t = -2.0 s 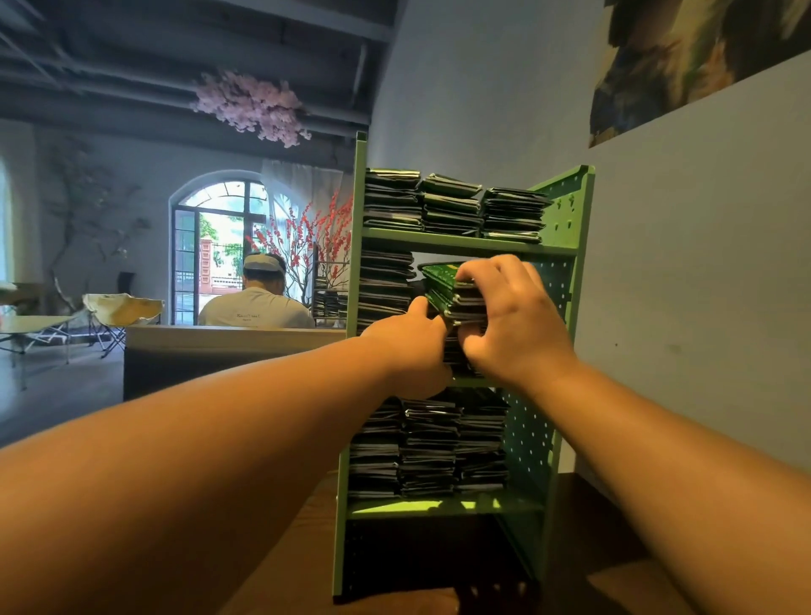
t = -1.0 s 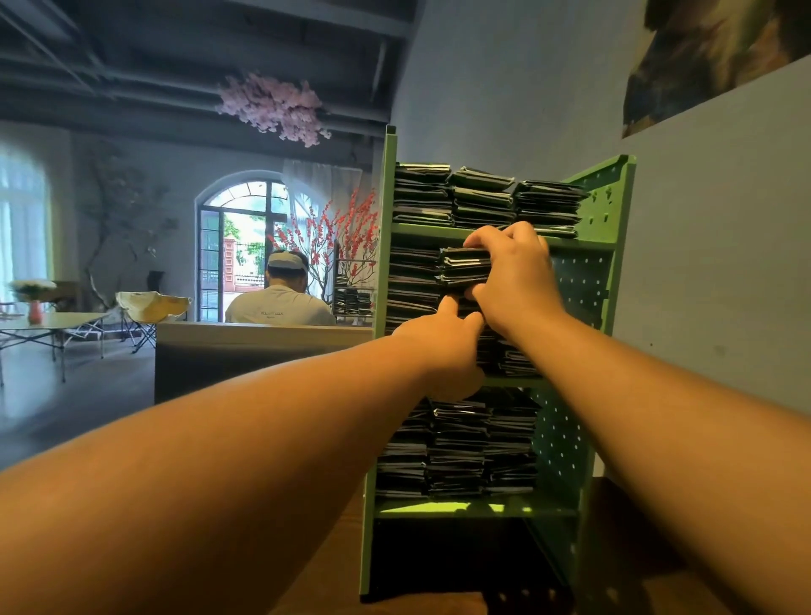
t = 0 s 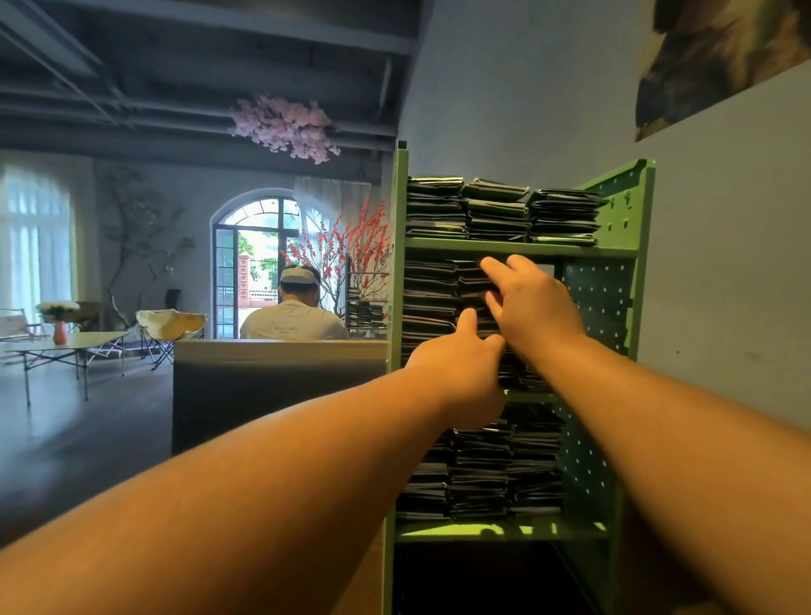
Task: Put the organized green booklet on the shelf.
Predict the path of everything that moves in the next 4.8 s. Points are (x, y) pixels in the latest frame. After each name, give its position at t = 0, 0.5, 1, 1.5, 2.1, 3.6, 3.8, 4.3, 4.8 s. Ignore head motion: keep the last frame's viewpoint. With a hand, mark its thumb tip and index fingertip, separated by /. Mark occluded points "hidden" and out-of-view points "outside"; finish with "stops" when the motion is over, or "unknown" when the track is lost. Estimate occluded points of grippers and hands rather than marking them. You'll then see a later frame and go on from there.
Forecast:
left hand: (496, 389)/(502, 335) (486, 378)/(492, 343) (489, 367)/(492, 337) (491, 382)/(493, 350) (486, 388)/(479, 377) (480, 396)/(477, 386) (480, 400)/(476, 392) (480, 401)/(481, 386) (480, 401)/(481, 378)
right hand: (488, 287)/(483, 252) (539, 307)/(539, 282) (525, 301)/(518, 288) (495, 312)/(481, 309) (479, 311)/(478, 309) (477, 324)/(484, 321) (475, 318)/(483, 315) (487, 323)/(491, 321) (488, 319)/(491, 320)

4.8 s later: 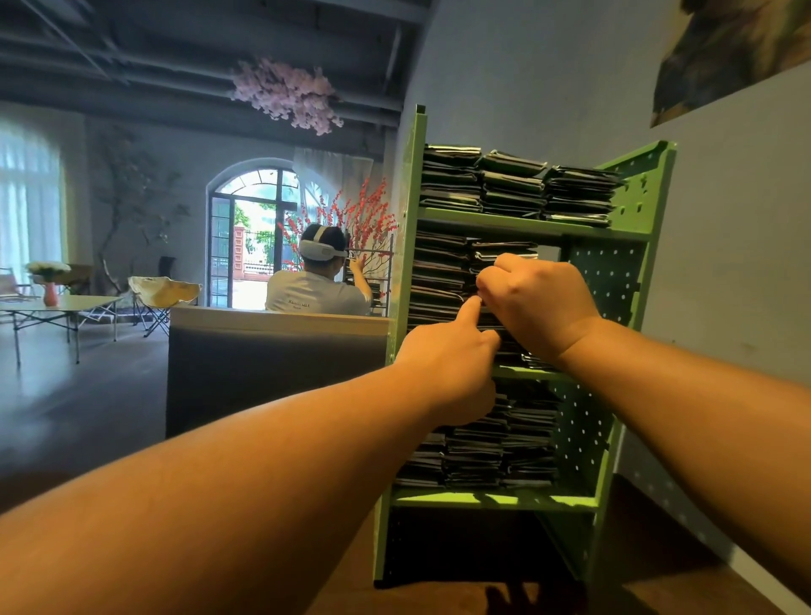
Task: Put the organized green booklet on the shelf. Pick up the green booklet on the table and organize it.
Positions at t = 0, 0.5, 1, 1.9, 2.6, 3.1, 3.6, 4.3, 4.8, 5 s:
left hand: (483, 373)/(484, 352) (427, 416)/(440, 390) (115, 579)/(153, 514) outside outside outside outside outside outside outside
right hand: (495, 294)/(498, 295) (433, 347)/(440, 342) (221, 562)/(214, 502) outside outside outside outside outside outside outside

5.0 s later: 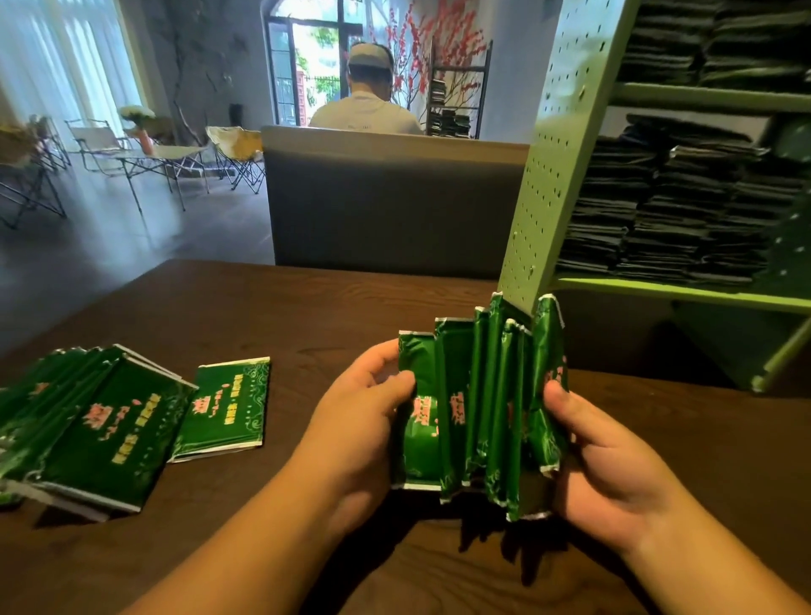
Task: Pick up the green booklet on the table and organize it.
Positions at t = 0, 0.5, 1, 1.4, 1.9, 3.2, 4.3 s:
bunch of green booklets: (517, 403) (497, 407) (520, 386) (517, 395) (529, 389) (520, 415) (539, 391)
small bunch of green booklets: (437, 406) (435, 403) (416, 383) (415, 373) (419, 367) (412, 371) (414, 360)
left hand: (418, 379)/(440, 347) (461, 391)/(470, 374) (425, 359)/(444, 343) (454, 391)/(455, 353) (447, 391)/(426, 328) (473, 408)/(471, 364) (466, 396)/(428, 324)
right hand: (576, 430)/(501, 368) (523, 401)/(452, 377) (560, 377)/(495, 346) (522, 381)/(497, 357) (566, 394)/(499, 350) (507, 398)/(493, 368) (538, 381)/(521, 355)

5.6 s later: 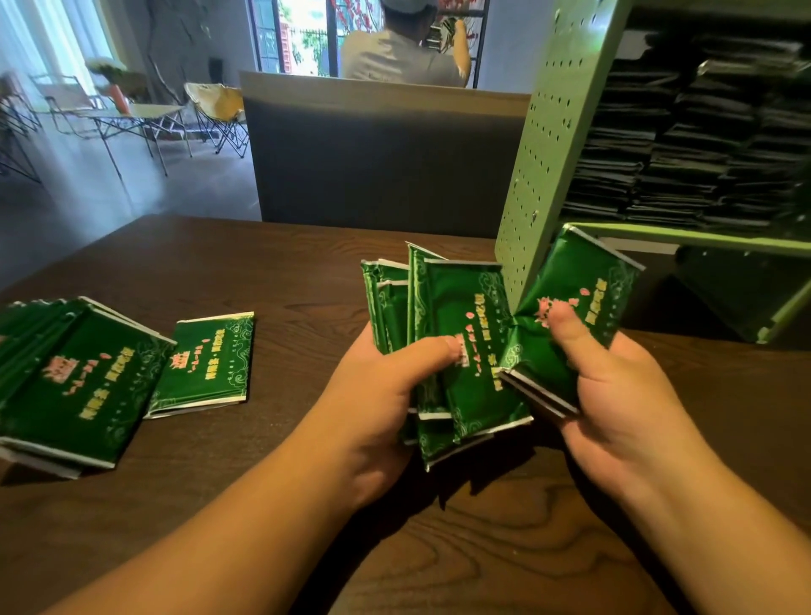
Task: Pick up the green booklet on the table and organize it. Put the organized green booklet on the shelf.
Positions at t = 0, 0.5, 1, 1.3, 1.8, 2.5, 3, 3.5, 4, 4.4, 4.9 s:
bunch of green booklets: (532, 340) (510, 326) (515, 361) (517, 353) (494, 369) (492, 358) (531, 325) outside hidden hidden hidden
small bunch of green booklets: (395, 317) (389, 306) (427, 303) (450, 268) (489, 296) (491, 289) hidden hidden hidden hidden outside
left hand: (469, 360)/(466, 314) (463, 348)/(437, 296) (482, 375)/(478, 302) (457, 386)/(458, 278) (501, 424)/(471, 306) (479, 396)/(458, 310) (533, 344)/(508, 276) outside unknown
right hand: (547, 304)/(525, 305) (503, 340)/(502, 318) (511, 369)/(490, 306) (494, 363)/(505, 318) (483, 409)/(490, 305) (485, 389)/(505, 295) (530, 347)/(540, 271) outside unknown

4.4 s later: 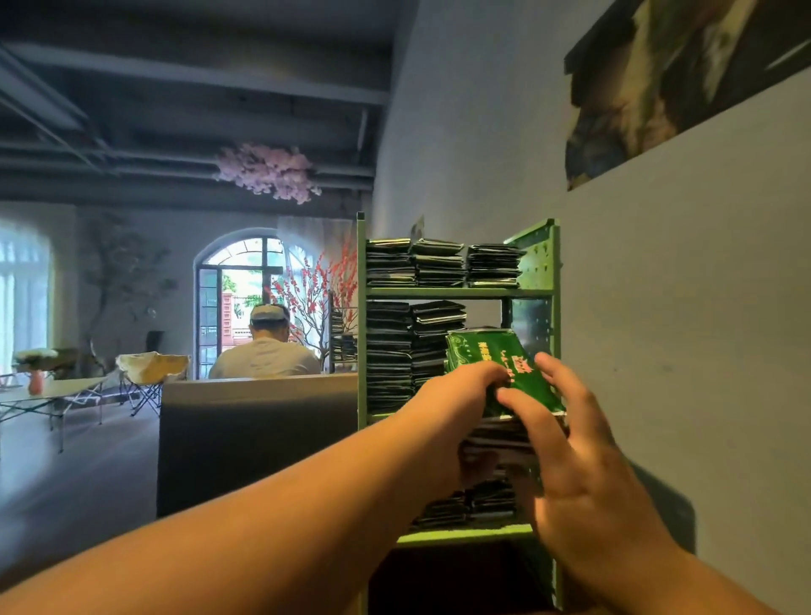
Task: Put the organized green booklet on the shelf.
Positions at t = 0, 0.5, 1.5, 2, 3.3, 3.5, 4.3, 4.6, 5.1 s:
bunch of green booklets: (501, 380) (532, 367) (535, 398) (538, 404) (522, 344) (525, 340) (516, 319) (510, 319) (497, 323)
small bunch of green booklets: hidden (521, 409) (468, 385) (466, 396) (433, 411) (430, 413) (416, 423) (415, 427) (422, 437)
left hand: (509, 371)/(514, 393) (510, 323)/(530, 377) (502, 395)/(508, 391) (487, 415)/(484, 399) (440, 405)/(439, 399) (437, 408)/(436, 399) (431, 416)/(425, 416) (429, 421)/(423, 423) (431, 431)/(427, 431)
right hand: (537, 482)/(495, 390) (543, 413)/(534, 350) (535, 412)/(520, 417) (542, 417)/(526, 422) (532, 343)/(533, 344) (533, 338)/(533, 339) (517, 308)/(522, 315) (512, 300)/(524, 309) (508, 300)/(524, 307)

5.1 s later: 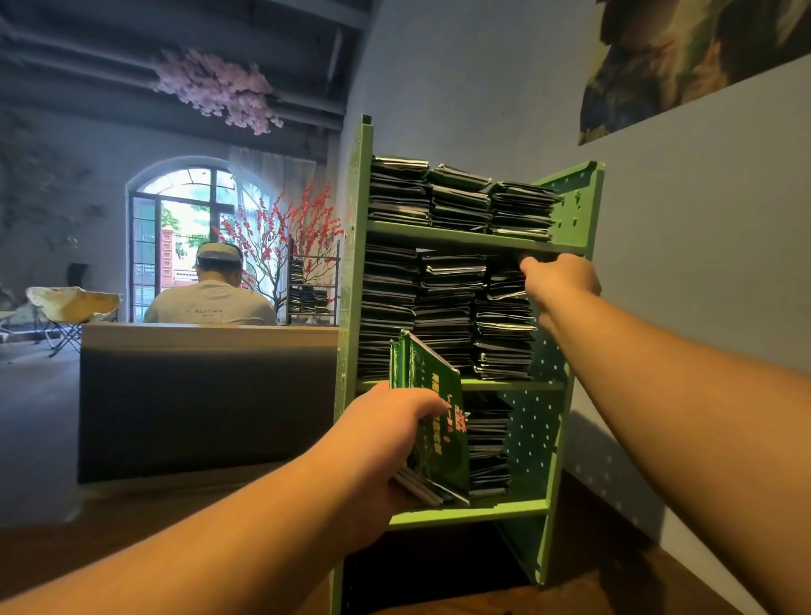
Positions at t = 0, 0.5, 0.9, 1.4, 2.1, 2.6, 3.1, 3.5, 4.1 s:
small bunch of green booklets: (431, 413) (420, 416) (419, 416) (420, 395) (464, 283) (444, 118) (405, 133) (401, 152) (384, 174)
left hand: (443, 406)/(438, 405) (425, 402)/(422, 403) (428, 408)/(423, 401) (427, 373)/(439, 385) (441, 252)/(503, 291) (368, 240)/(406, 260) (337, 302)/(353, 306) (343, 332)/(354, 340) (303, 305)/(320, 315)
right hand: (531, 253)/(544, 264) (507, 291)/(537, 259) (507, 291)/(523, 268) (537, 280)/(543, 253) (486, 282)/(478, 255) (470, 127)/(456, 85) (435, 135)/(398, 104) (399, 147)/(377, 135) (347, 101)/(338, 56)

